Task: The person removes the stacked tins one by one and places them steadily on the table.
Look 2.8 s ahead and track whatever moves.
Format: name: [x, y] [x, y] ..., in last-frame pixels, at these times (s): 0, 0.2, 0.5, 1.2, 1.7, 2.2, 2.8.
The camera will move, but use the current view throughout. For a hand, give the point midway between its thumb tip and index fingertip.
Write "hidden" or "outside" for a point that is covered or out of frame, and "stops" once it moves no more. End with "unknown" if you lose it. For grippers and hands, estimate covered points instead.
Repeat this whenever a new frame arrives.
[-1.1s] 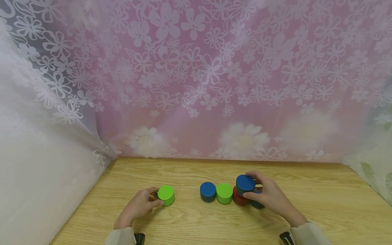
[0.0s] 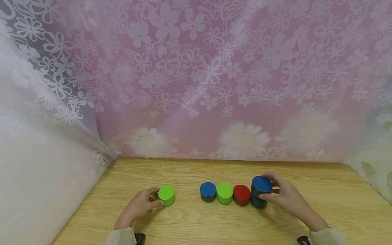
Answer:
round blue tin: [262, 186] [265, 187] [272, 189] [280, 197] [279, 199] stops
right hand: [263, 185] [266, 185] [273, 186] [282, 195] [280, 198] [279, 196] [284, 191]

